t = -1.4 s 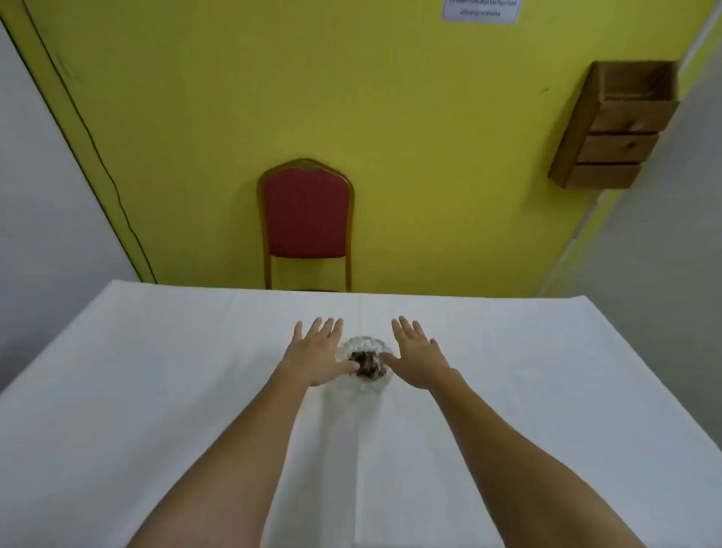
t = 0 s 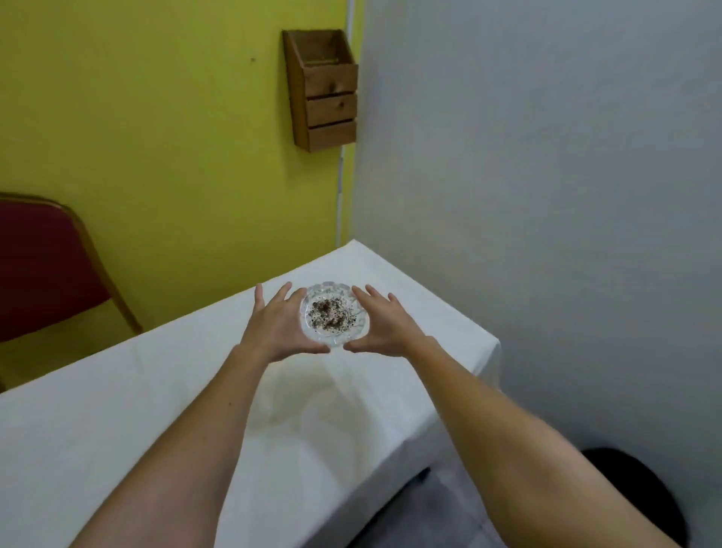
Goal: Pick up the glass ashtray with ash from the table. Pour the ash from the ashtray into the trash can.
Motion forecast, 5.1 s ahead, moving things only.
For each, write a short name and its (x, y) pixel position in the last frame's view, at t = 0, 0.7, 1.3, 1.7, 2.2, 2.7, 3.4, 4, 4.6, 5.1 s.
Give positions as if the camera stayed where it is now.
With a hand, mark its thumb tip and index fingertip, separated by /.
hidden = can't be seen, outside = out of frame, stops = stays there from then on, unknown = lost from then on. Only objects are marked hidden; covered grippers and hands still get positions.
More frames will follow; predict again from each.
clear glass ashtray: (333, 314) (656, 339) (703, 410) (663, 468) (675, 513) (665, 518) (651, 501) (626, 535) (633, 530) (634, 533)
left hand: (333, 348)/(305, 285) (647, 368)/(627, 305) (688, 425)/(688, 377) (644, 476)/(663, 440) (596, 507)/(597, 461) (595, 508)/(600, 460) (593, 508)/(591, 457) (593, 512)/(591, 461) stops
right hand: (345, 345)/(356, 284) (659, 372)/(688, 323) outside (694, 478)/(671, 465) (687, 519)/(703, 520) (667, 532)/(689, 516) (654, 522)/(652, 493) (624, 535)/(624, 527) (638, 534)/(637, 528) (637, 531)/(634, 528)

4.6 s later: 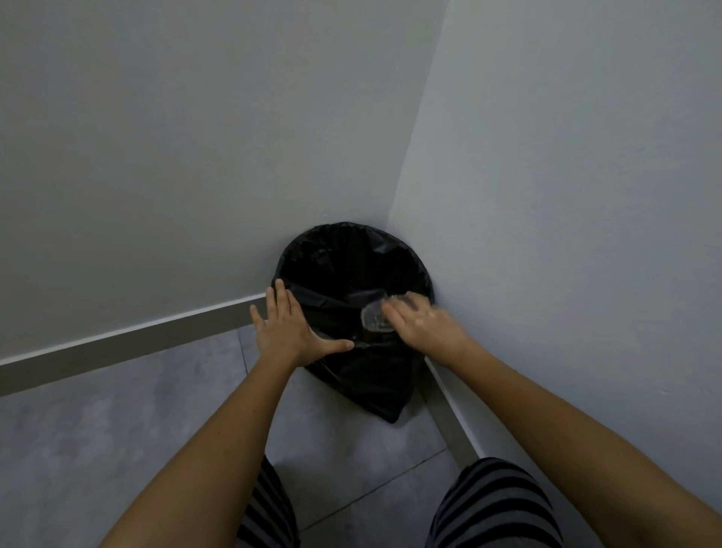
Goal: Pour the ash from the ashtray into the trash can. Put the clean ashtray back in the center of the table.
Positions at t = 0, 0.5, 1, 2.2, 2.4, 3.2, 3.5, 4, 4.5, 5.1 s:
clear glass ashtray: (391, 313) (396, 316) (380, 303) (362, 165) (324, 18) hidden hidden hidden hidden hidden
left hand: (353, 345)/(286, 287) (354, 344)/(286, 288) (355, 346)/(287, 289) (362, 211)/(322, 150) (334, 97)/(270, 28) unknown
right hand: (400, 311)/(390, 304) (397, 310)/(390, 307) (400, 304)/(387, 283) (375, 169)/(379, 131) (364, 69)/outside unknown

